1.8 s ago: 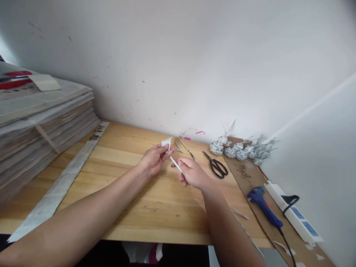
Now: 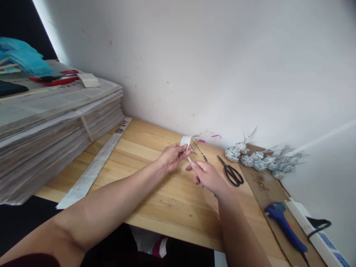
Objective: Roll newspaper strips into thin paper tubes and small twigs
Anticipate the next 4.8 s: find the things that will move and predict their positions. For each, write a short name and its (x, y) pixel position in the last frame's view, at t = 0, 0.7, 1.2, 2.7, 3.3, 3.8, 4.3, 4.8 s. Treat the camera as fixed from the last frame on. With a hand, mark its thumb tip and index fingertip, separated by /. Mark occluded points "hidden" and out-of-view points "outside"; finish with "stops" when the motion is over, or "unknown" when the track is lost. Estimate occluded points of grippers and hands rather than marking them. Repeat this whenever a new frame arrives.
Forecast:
newspaper strip partly rolled into a thin tube: (190, 160) (187, 154) (187, 155) (187, 152) stops
left hand: (186, 146)/(187, 145) (178, 138)/(178, 138) (180, 140)/(180, 140) (179, 138)/(180, 138) stops
right hand: (191, 164)/(188, 171) (186, 156)/(186, 156) (187, 158)/(186, 162) (188, 155)/(188, 160) (188, 154)/(185, 161) (186, 155)/(185, 162) (189, 155)/(184, 165) (186, 155)/(184, 160)

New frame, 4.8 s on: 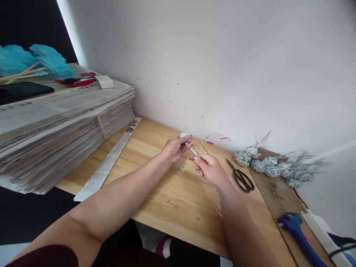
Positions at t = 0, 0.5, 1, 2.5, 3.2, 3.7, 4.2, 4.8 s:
newspaper strip partly rolled into a thin tube: (195, 153) (195, 155) (195, 156) (201, 152) (205, 153) (205, 152) (199, 161) (200, 155)
left hand: (188, 137)/(188, 138) (190, 139)/(189, 140) (191, 140)/(191, 141) (192, 133)/(193, 140) (193, 129)/(199, 130) (197, 143)/(198, 134) unknown
right hand: (195, 156)/(192, 161) (199, 158)/(196, 166) (199, 158)/(195, 166) (203, 155)/(200, 159) (207, 155)/(203, 159) (207, 155)/(203, 158) (200, 163)/(197, 167) (201, 158)/(199, 164)

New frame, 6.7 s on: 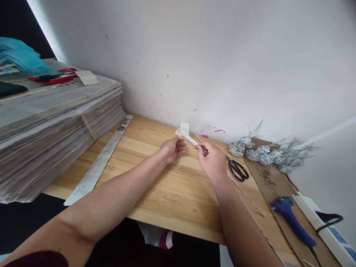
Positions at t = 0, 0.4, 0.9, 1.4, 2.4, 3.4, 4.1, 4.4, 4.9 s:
newspaper strip partly rolled into a thin tube: (197, 145) (196, 145) (196, 145) (189, 151) (194, 146) (199, 158) (198, 154) (195, 157) (185, 170)
left hand: (178, 136)/(183, 140) (191, 141)/(193, 145) (185, 133)/(182, 134) (177, 122)/(166, 116) (193, 142)/(193, 144) (201, 153)/(198, 154) (198, 150)/(195, 150) (192, 140)/(190, 141) (174, 121)/(170, 119)
right hand: (200, 147)/(197, 147) (199, 147)/(197, 147) (199, 147)/(196, 147) (191, 152)/(189, 153) (195, 148)/(194, 146) (213, 137)/(201, 145) (196, 151)/(197, 154) (194, 156)/(195, 158) (187, 173)/(188, 173)

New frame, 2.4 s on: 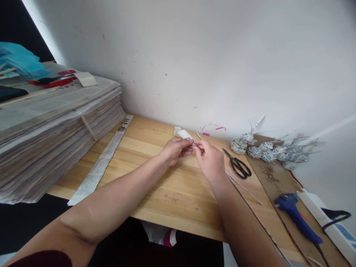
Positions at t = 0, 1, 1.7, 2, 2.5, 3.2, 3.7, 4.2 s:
newspaper strip partly rolled into a thin tube: (195, 145) (200, 156) (199, 152) (196, 155) (186, 168) (198, 152) (196, 152) (189, 164)
left hand: (194, 141)/(193, 142) (202, 151)/(198, 152) (198, 148)/(196, 148) (192, 138)/(191, 140) (174, 120)/(170, 118) (190, 140)/(186, 146) (195, 149)/(193, 149) (180, 127)/(179, 125)
right hand: (195, 146)/(194, 144) (214, 135)/(202, 143) (197, 149)/(198, 152) (195, 155)/(196, 156) (188, 171)/(189, 171) (196, 152)/(197, 155) (194, 152)/(196, 154) (189, 166)/(190, 166)

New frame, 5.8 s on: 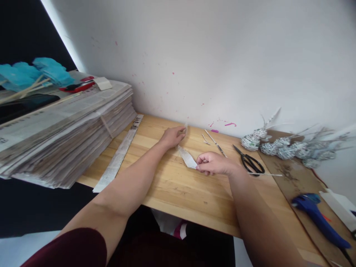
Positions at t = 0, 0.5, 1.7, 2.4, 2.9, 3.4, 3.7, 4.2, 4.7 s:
newspaper strip partly rolled into a thin tube: (196, 167) (205, 148) (201, 151) (199, 151) (199, 148) (199, 148) (200, 147) (202, 147) (207, 147)
left hand: (184, 136)/(186, 127) (200, 145)/(199, 145) (200, 151)/(199, 147) (196, 150)/(198, 147) (195, 147)/(198, 147) (195, 146)/(198, 146) (194, 145)/(198, 144) (196, 144)/(199, 145) (203, 147)/(200, 133)
right hand: (197, 169)/(198, 168) (205, 147)/(206, 149) (201, 150)/(203, 151) (201, 153)/(200, 153) (201, 151)/(198, 151) (200, 151)/(198, 150) (200, 150)/(197, 150) (202, 147)/(200, 149) (204, 145)/(206, 150)

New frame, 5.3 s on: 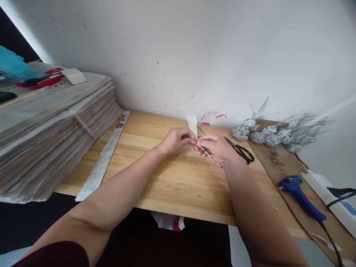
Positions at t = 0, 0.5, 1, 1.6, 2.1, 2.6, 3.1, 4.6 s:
newspaper strip partly rolled into a thin tube: (199, 146) (198, 149) (193, 146) (196, 142) (192, 139) (192, 138) (191, 137) (192, 140)
left hand: (196, 142)/(195, 142) (193, 142)/(193, 144) (192, 144)/(190, 142) (191, 126)/(190, 135) (194, 134)/(190, 135) (192, 133)/(189, 134) (191, 132)/(189, 133) (191, 133)/(191, 133)
right hand: (197, 143)/(196, 146) (196, 146)/(194, 144) (191, 146)/(193, 147) (196, 140)/(197, 143) (192, 139)/(193, 143) (193, 139)/(193, 142) (193, 139)/(192, 138) (192, 140)/(193, 141)

